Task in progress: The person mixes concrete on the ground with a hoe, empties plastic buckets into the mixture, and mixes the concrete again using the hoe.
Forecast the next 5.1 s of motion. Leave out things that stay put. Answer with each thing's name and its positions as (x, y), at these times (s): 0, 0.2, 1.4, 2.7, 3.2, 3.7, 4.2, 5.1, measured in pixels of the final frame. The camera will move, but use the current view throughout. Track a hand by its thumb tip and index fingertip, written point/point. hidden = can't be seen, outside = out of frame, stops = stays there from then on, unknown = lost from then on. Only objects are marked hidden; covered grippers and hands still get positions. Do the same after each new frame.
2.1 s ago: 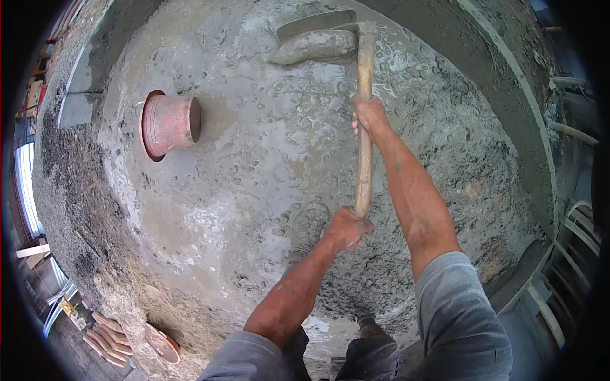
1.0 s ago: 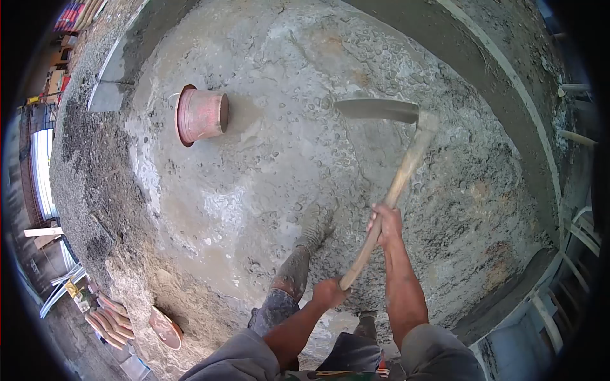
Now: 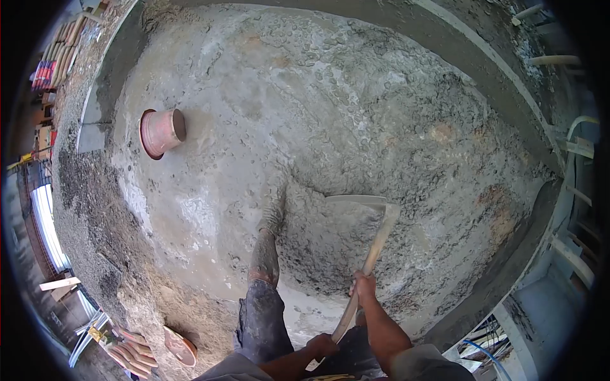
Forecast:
hoe with wooden handle: (372, 259) (393, 282) (391, 164) (360, 178) (400, 283) (399, 223) (385, 304) (365, 312)
left hand: (338, 348)/(329, 351) (325, 352)/(321, 349) (377, 261)/(371, 264) (349, 285)/(346, 286) (329, 354)/(321, 352) (349, 300)/(344, 302) (315, 365)/(310, 361) (296, 371)/(288, 366)
right hand: (355, 272)/(358, 275) (364, 292)/(366, 295) (385, 153)/(382, 169) (354, 180)/(351, 194) (394, 290)/(385, 299) (394, 223)/(384, 232) (380, 314)/(376, 319) (358, 323)/(355, 327)

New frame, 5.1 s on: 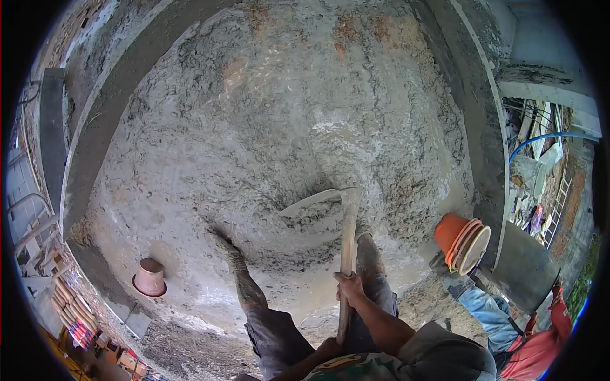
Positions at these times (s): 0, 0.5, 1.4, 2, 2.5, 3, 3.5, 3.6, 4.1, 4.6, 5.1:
hoe with wooden handle: (348, 252) (354, 176) (398, 145) (447, 178) (415, 210) (425, 241) (449, 224) (439, 228) (401, 262) (374, 316) (291, 337)
left hand: (343, 347)/(338, 347) (339, 274)/(333, 274) (367, 227)/(362, 229) (396, 232)/(390, 224) (370, 272)/(362, 272) (371, 318)/(365, 313) (421, 258)/(414, 253) (411, 260)/(401, 254) (313, 211)/(312, 190) (389, 293)/(392, 281) (330, 326)/(329, 324)
right hand: (336, 275)/(338, 280) (342, 183)/(341, 189) (388, 146)/(382, 152) (441, 177)/(436, 181) (401, 210)/(396, 214) (423, 248)/(418, 249) (450, 214)/(446, 215) (436, 219)/(434, 219) (418, 254)/(411, 252) (380, 314)/(376, 309) (271, 338)/(275, 331)

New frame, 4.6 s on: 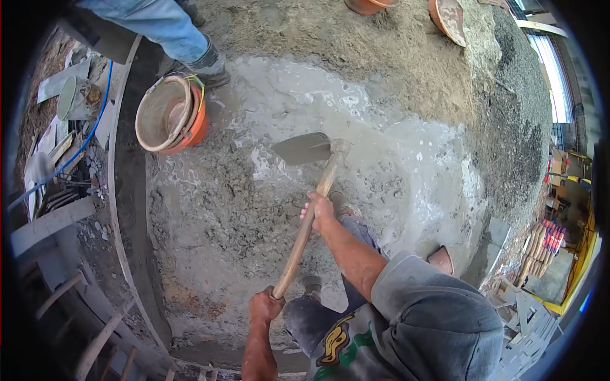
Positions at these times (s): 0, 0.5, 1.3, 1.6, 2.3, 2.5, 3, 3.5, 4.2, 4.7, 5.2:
hoe with wooden handle: (316, 200) (419, 155) (322, 147) (295, 188) (322, 186) (316, 124) (279, 182) (302, 250) (228, 211) (262, 242) (207, 190)
left hand: (281, 299)/(274, 294) (378, 137)/(377, 137) (263, 169)/(262, 168) (265, 254)/(263, 252) (300, 271)/(296, 269) (275, 170)/(275, 168) (245, 245)/(244, 242) (312, 337)/(309, 333) (264, 261)/(264, 268) (332, 314)/(333, 318) (253, 226)/(256, 229)
right hand: (309, 193)/(310, 198) (434, 161)/(424, 161) (332, 141)/(325, 147) (297, 171)/(297, 179) (314, 183)/(317, 186) (326, 107)/(329, 110) (282, 169)/(284, 173) (291, 256)/(294, 256) (219, 192)/(225, 188) (257, 256)/(260, 254) (193, 175)/(196, 174)

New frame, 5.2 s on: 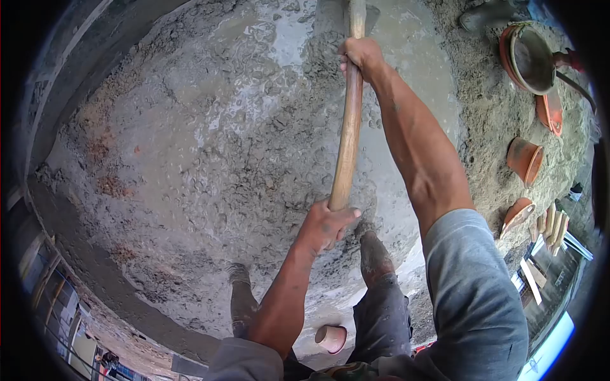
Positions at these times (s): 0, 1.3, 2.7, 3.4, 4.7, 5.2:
hoe with wooden handle: (354, 90) (281, 183) (361, 199) (335, 188) (350, 183) (332, 211)
left hand: (358, 212)/(347, 215) (272, 333)/(268, 336) (313, 327)/(305, 321) (313, 313)/(302, 306) (355, 313)/(344, 316) (294, 341)/(282, 332)
right hand: (341, 51)/(344, 55) (227, 178)/(236, 177) (377, 206)/(377, 207) (348, 191)/(345, 197) (377, 181)/(372, 186) (333, 239)/(333, 238)

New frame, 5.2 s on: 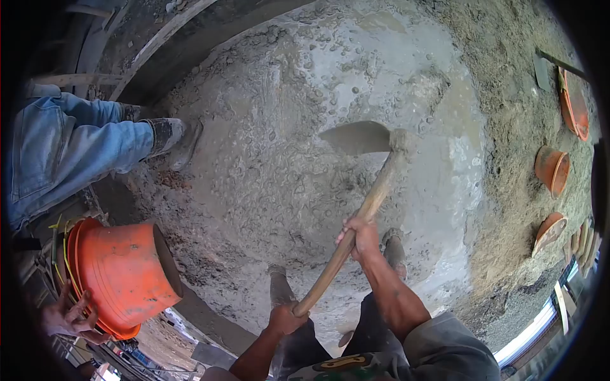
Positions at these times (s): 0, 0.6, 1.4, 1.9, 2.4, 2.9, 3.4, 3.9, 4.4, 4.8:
hoe with wooden handle: (364, 214) (345, 167) (280, 138) (305, 237) (442, 195) (498, 135) stops
faded beige plastic bucket: (460, 14) (460, 14) (460, 14) (460, 14) (460, 14) (460, 14) (160, 252) (250, 244) (407, 138) (306, 224)
left hand: (309, 315)/(301, 307) (314, 272)/(309, 268) (247, 233)/(243, 227) (291, 342)/(285, 344) (382, 311)/(374, 300) (210, 275)/(200, 275) (207, 256)/(209, 252) (268, 248)/(284, 256) (385, 190)/(386, 208) (293, 273)/(295, 287)
right hand: (348, 221)/(348, 221) (331, 166)/(332, 169) (254, 131)/(256, 133) (289, 242)/(290, 246) (437, 198)/(439, 202) (442, 144)/(444, 131) (202, 235)/(202, 226) (313, 231)/(317, 232) (443, 165)/(438, 137) (339, 253)/(338, 224)

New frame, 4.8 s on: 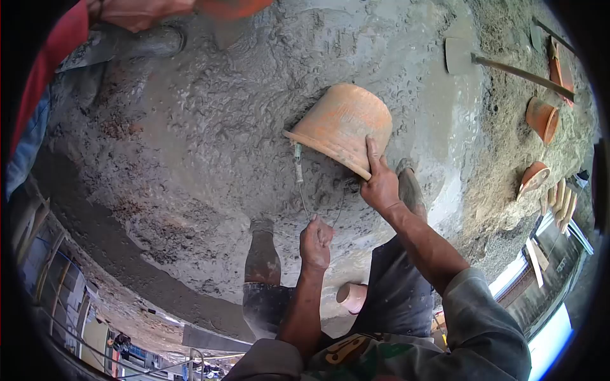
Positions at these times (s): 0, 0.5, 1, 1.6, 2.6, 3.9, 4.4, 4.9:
faded beige plastic bucket: (343, 130) (298, 186) (146, 228) (134, 202) (134, 202) hidden hidden hidden
cement-stained orange plastic bucket: (65, 147) (65, 147) (65, 147) outside outside (244, 210) (141, 240) (151, 205)
red-orange bucket with yellow handle: (234, 7) (234, 7) (234, 7) (234, 7) (234, 7) (234, 7) (234, 7) outside
left hand: (312, 218)/(318, 240) (297, 245)/(303, 256) (116, 286)/(129, 293) outside (145, 64)/(174, 71) (251, 254)/(262, 266) (148, 282)/(156, 280) outside
right hand: (369, 181)/(372, 137) (350, 179)/(347, 175) (236, 173)/(243, 133) outside outside (317, 154)/(321, 148) (329, 21)/(338, 33) (410, 11)/(413, 16)

